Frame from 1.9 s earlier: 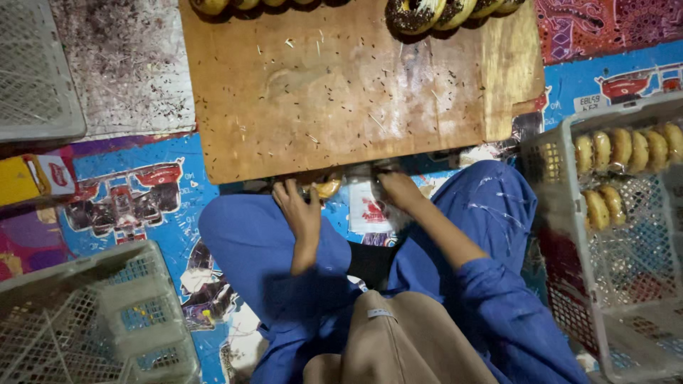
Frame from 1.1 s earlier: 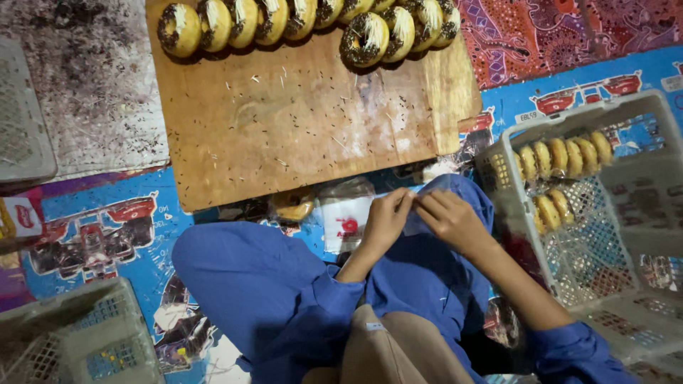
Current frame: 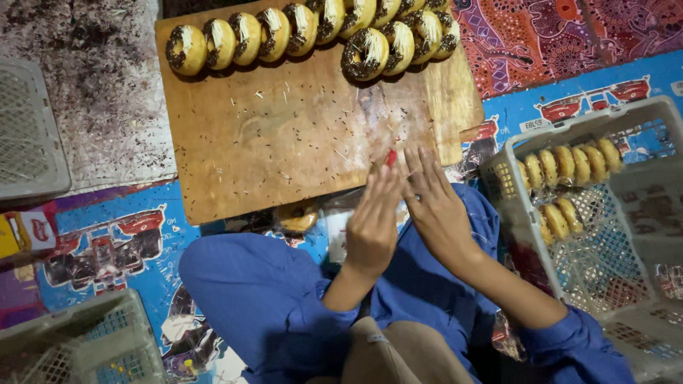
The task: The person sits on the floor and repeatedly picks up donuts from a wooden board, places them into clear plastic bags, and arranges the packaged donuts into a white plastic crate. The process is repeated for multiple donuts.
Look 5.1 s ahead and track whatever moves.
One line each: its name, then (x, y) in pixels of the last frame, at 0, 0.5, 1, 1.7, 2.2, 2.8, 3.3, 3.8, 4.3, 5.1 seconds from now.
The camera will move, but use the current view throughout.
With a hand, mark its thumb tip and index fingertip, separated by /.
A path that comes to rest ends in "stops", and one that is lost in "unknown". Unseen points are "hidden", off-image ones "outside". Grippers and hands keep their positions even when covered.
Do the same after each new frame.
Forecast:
chocolate sprinkle donut: (365, 54) (365, 54) (363, 57) (304, 214) (297, 226) (356, 322) (280, 286) (301, 274) (273, 282) (298, 217)
clear plastic bag with red logo: (391, 157) (353, 179) (232, 186) (296, 207) (296, 223) (357, 311) (283, 279) (298, 271) (274, 282) (298, 218)
left hand: (399, 203)/(403, 180) (315, 199)/(313, 160) (201, 194)/(217, 175) (261, 215)/(277, 187) (297, 220)/(312, 206) (340, 279)/(342, 279) (267, 277)/(279, 253) (267, 301)/(233, 269) (230, 257)/(239, 257) (278, 220)/(273, 226)
right hand: (419, 205)/(408, 174) (333, 237)/(326, 200) (373, 89)/(370, 21) (315, 243)/(324, 192) (328, 265)/(327, 258) (341, 295)/(321, 280) (431, 187)/(429, 181) (299, 287)/(302, 241) (298, 225)/(298, 238) (401, 204)/(404, 184)

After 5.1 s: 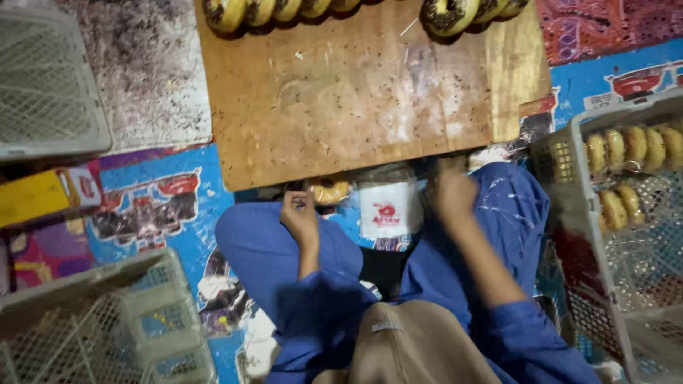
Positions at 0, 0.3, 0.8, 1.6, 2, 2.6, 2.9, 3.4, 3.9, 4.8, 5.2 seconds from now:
chocolate sprinkle donut: (449, 13) (449, 13) (449, 13) (449, 13) (395, 86) (334, 204) (336, 216) (400, 296) (329, 253) (331, 273) (283, 249)
clear plastic bag with red logo: (385, 208) (382, 208) (398, 196) (294, 164) (291, 146) (325, 210) (337, 256) (411, 337) (330, 269) (326, 282) (281, 253)
left hand: (310, 191)/(304, 197) (342, 186)/(326, 186) (391, 207)/(377, 189) (262, 173)/(274, 162) (244, 174)/(274, 143) (310, 200)/(311, 170) (331, 215)/(339, 172) (378, 254)/(389, 246) (309, 244)/(323, 229) (289, 233)/(295, 238) (259, 261)/(261, 269)
right hand: (438, 182)/(443, 161) (388, 196)/(389, 189) (402, 227)/(399, 216) (413, 91)/(419, 25) (394, 121)/(410, 28) (348, 237)/(370, 165) (365, 251)/(356, 252) (379, 267)/(377, 248) (476, 172)/(476, 172) (347, 220)/(334, 226) (314, 244)/(317, 254)

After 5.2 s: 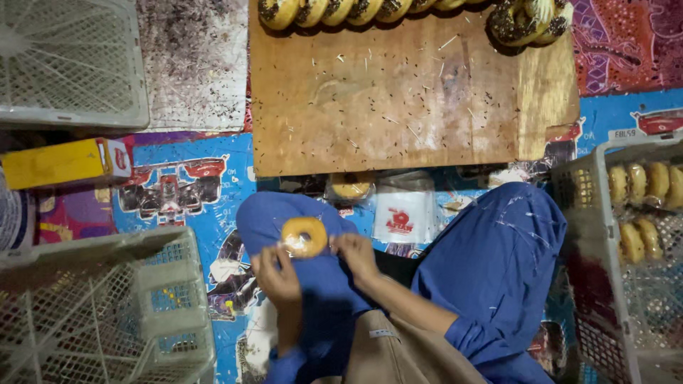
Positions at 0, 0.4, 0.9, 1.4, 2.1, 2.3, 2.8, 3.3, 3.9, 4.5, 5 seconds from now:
stack of bagged donuts: (350, 188) (350, 191) (349, 194) (306, 275) (502, 241) outside outside outside stops
chocolate sprinkle donut: (304, 237) (341, 196) (349, 192) (301, 253) (509, 204) outside outside outside stops
chocolate sprinkle donut: (520, 19) (520, 19) (520, 19) (520, 19) (520, 19) (520, 19) (520, 19) (520, 19) (520, 19) (520, 19) (493, 45)
clear plastic bag with red logo: (305, 238) (343, 196) (350, 193) (299, 249) (529, 203) outside outside outside outside outside hidden
clear plastic bag with red logo: (402, 215) (402, 215) (402, 215) (402, 215) (402, 215) (402, 215) (402, 215) (403, 216) (410, 212) (406, 180) (332, 156)
left hand: (280, 245)/(282, 253) (328, 206)/(319, 213) (334, 176)/(341, 180) (314, 296)/(302, 230) (402, 284)/(418, 206) (427, 262)/(441, 200) (417, 234)/(423, 205) (401, 234)/(381, 206) (413, 208)/(414, 204) (376, 162)/(392, 148) (301, 155)/(329, 139)
right hand: (333, 237)/(334, 247) (359, 201)/(368, 209) (365, 182)/(359, 183) (336, 305)/(316, 241) (498, 283)/(527, 222) (679, 239)/outside (655, 207)/outside (414, 203)/(416, 196) (424, 229)/(420, 217) (400, 242)/(399, 182) (494, 74)/outside

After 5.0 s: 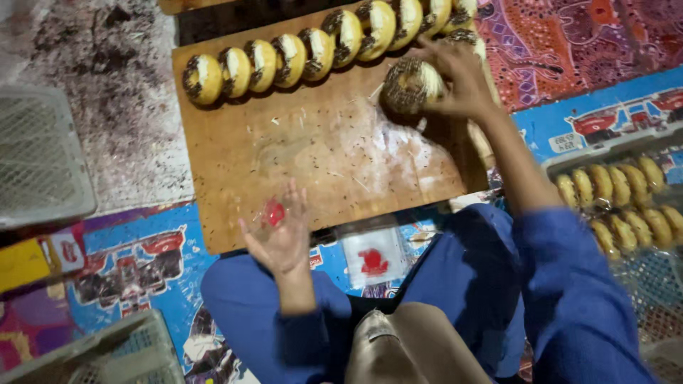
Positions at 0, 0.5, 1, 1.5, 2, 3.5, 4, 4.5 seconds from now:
chocolate sprinkle donut: (412, 86) (338, 254) (367, 308) (347, 294) (343, 283) (383, 368) (290, 294) (318, 327)
clear plastic bag with red logo: (274, 214) (298, 246) (289, 245) (301, 254) (316, 266) (380, 362) (291, 292) (318, 330)
left hand: (240, 220)/(267, 200) (280, 238)/(301, 219) (255, 250)/(283, 231) (268, 269)/(289, 237) (305, 269)/(303, 246) (365, 312)/(368, 309) (270, 302)/(268, 271) (271, 304)/(292, 279)
right hand: (419, 111)/(423, 41) (331, 276)/(375, 220) (364, 316)/(413, 261) (342, 306)/(383, 263) (344, 309)/(385, 268) (373, 330)/(348, 316) (454, 231)/(459, 204) (323, 312)/(318, 278)

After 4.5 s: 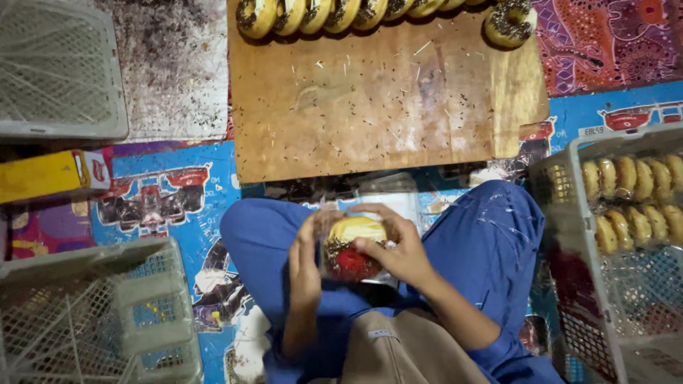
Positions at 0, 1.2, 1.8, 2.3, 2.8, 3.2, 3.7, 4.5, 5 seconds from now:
chocolate sprinkle donut: (355, 249) (334, 203) (340, 197) stops
chocolate sprinkle donut: (509, 23) (509, 23) (509, 23) (509, 23) (509, 23) (523, 18) (423, 158) (354, 190) (416, 286)
clear plastic bag with red logo: (354, 252) (334, 203) (340, 197) stops
clear plastic bag with red logo: (391, 203) (386, 218) (396, 205) (498, 157) (471, 152) (332, 139) (332, 135) (358, 192) (417, 286)
left hand: (308, 229)/(328, 212) (320, 205)/(312, 211) (404, 207)/(406, 208) (466, 196)/(471, 176) (429, 181)/(432, 133) (308, 140)/(313, 137) (292, 144)/(321, 123) (350, 194)/(354, 168) (393, 250)/(394, 251)
right hand: (359, 239)/(356, 211) (393, 205)/(395, 194) (411, 235)/(409, 228) (464, 203)/(472, 173) (426, 200)/(423, 159) (491, 68)/(528, 8) (418, 184)/(434, 135) (387, 239)/(393, 231) (398, 254)/(397, 235)

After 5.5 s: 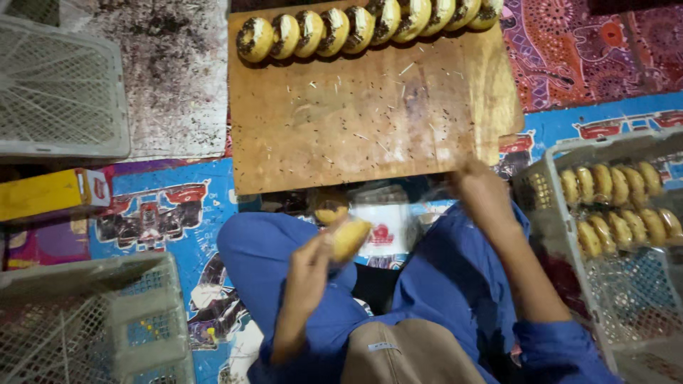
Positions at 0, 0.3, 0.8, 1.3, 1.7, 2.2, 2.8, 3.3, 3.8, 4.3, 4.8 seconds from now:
chocolate sprinkle donut: (348, 239) (339, 212) (342, 263) (298, 252) (327, 212) (327, 204) stops
chocolate sprinkle donut: (254, 39) (254, 39) (254, 39) (254, 39) (254, 39) (254, 39) (254, 39) (254, 39) (256, 120) (285, 196) (374, 278)
clear plastic bag with red logo: (348, 238) (341, 212) (342, 263) (299, 254) (327, 213) (327, 204) stops
clear plastic bag with red logo: (380, 228) (380, 228) (380, 228) (380, 228) (373, 230) (381, 215) (352, 154) (206, 158) (203, 160) (259, 185) (365, 280)
left hand: (332, 235)/(343, 219) (331, 255)/(298, 225) (315, 226)/(321, 224) (280, 257)/(275, 265) (310, 211)/(303, 211) (392, 223)/(395, 221) (377, 220)/(387, 203) (205, 176)/(216, 163) (199, 181)/(209, 165) (264, 192)/(277, 175) (359, 245)/(370, 240)
right hand: (454, 186)/(453, 180) (373, 239)/(372, 196) (358, 216)/(341, 218) (322, 260)/(324, 269) (383, 220)/(384, 211) (399, 247)/(393, 237) (365, 185)/(375, 143) (264, 189)/(265, 183) (256, 142)/(260, 78) (305, 224)/(282, 195) (349, 243)/(346, 223)

